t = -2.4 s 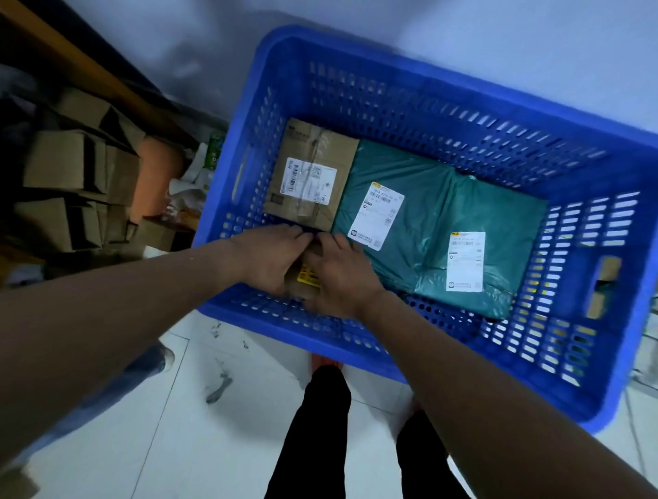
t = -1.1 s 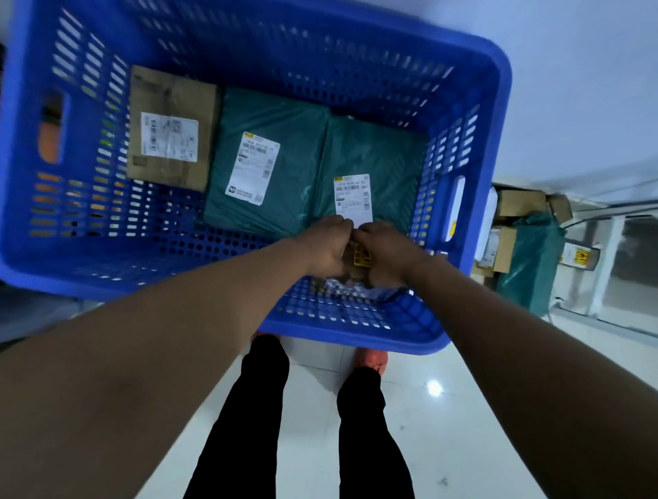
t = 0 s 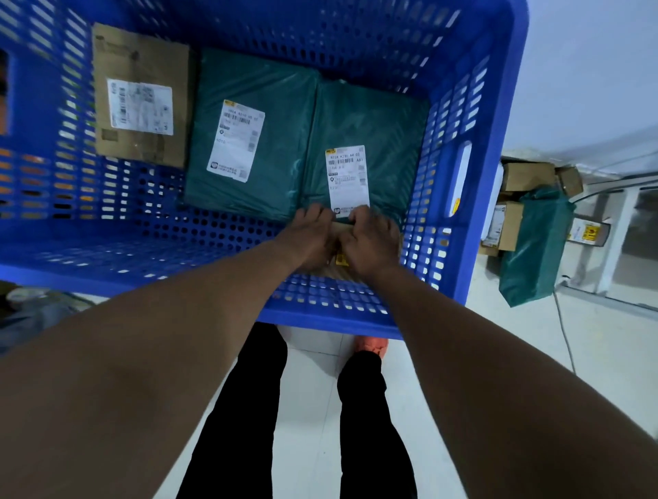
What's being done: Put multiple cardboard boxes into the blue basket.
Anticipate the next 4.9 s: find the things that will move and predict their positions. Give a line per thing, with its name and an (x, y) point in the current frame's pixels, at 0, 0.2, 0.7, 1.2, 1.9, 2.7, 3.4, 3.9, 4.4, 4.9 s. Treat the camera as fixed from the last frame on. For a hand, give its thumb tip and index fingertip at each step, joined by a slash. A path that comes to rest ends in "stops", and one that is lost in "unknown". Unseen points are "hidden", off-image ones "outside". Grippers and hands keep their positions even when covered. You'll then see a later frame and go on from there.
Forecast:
medium cardboard box with white label: (340, 253) (343, 247) (342, 246) (338, 247) (335, 256) (333, 255) (334, 248) (348, 182) (287, 163) (127, 76)
left hand: (330, 242)/(328, 217) (336, 253)/(334, 197) (344, 260)/(339, 196) (344, 259)/(339, 200) (314, 265)/(338, 209) (313, 278)/(336, 219) (345, 216)/(349, 211) (289, 139)/(323, 177) (260, 146)/(258, 138) (77, 72)/(98, 78)
right hand: (345, 229)/(352, 220) (343, 237)/(348, 202) (348, 242)/(352, 196) (338, 247)/(345, 200) (346, 281)/(344, 207) (349, 280)/(349, 231) (344, 271)/(349, 224) (354, 188)/(371, 163) (293, 176)/(290, 177) (134, 88)/(143, 86)

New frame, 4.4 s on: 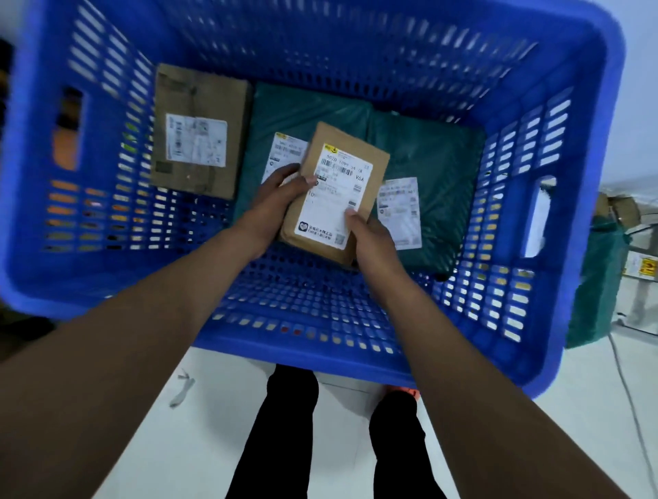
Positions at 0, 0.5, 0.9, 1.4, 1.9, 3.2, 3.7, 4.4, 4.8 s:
medium cardboard box with white label: (335, 194) (186, 112) (186, 98) (181, 88) (390, 173) (465, 139) (457, 161) stops
small cardboard box with yellow fragile sticker: hidden hidden hidden hidden hidden hidden hidden (497, 218) outside
left hand: (318, 180)/(311, 170) (143, 109)/(162, 115) (132, 93)/(161, 107) (124, 72)/(147, 88) (361, 173)/(356, 171) (496, 155)/(464, 128) outside (496, 238)/(464, 223) outside
right hand: (347, 210)/(342, 210) (197, 124)/(204, 122) (182, 98)/(200, 111) (165, 86)/(191, 106) (395, 180)/(393, 196) (513, 158)/(507, 164) outside (505, 246)/(494, 249) outside

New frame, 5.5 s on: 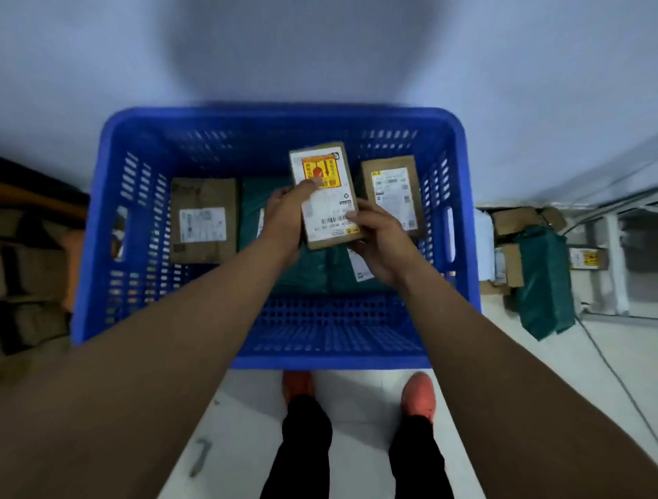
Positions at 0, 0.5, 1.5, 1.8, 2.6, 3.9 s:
small cardboard box with yellow fragile sticker: (325, 196) (325, 249) (348, 195) stops
large worn cardboard box with handwriting: (454, 245) (454, 245) (454, 245) (454, 245) (454, 245) (507, 229)
left hand: (323, 180)/(314, 192) (294, 255)/(296, 252) (346, 215)/(334, 197) (351, 161)/(354, 164) (484, 237)/(459, 240) (500, 205)/(475, 193)
right hand: (349, 222)/(344, 210) (337, 211)/(346, 201) (369, 231)/(397, 197) (405, 190)/(402, 176) (509, 251)/(511, 258) (521, 237)/(527, 246)

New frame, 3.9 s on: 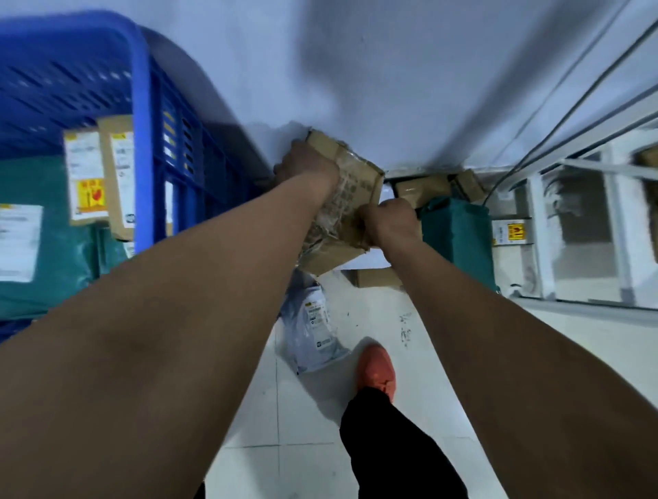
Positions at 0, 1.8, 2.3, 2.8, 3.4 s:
large worn cardboard box with handwriting: (334, 204) outside outside outside outside
left hand: (328, 170)/(306, 156) outside unknown

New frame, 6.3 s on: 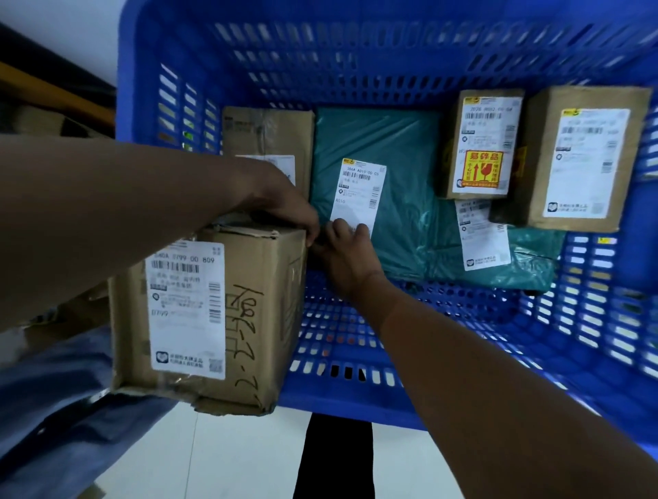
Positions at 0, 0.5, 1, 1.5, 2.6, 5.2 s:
large worn cardboard box with handwriting: hidden hidden (216, 293) (226, 295) (295, 273) (425, 104)
right hand: (327, 273)/(314, 244) (300, 260)/(286, 258) (300, 235)/(297, 244) (254, 218)/(264, 196) (365, 203)/(313, 219) (280, 214)/(269, 162)

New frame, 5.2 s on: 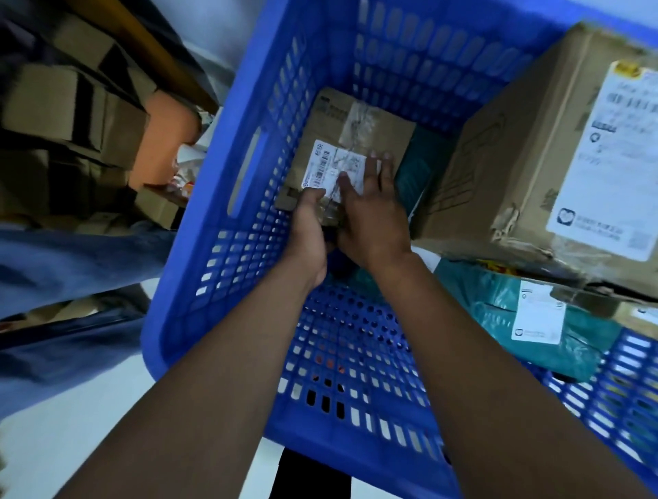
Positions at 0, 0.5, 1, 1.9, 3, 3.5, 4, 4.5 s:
large worn cardboard box with handwriting: (571, 165) (571, 165) (571, 165) (351, 238) (316, 263) (313, 271) (310, 284) (305, 282)
right hand: (341, 224)/(347, 166) (332, 213)/(336, 164) outside (434, 227)/(405, 277) (362, 298)/(382, 278) (375, 239)/(405, 230) (362, 259)/(385, 247) (353, 260)/(392, 236)

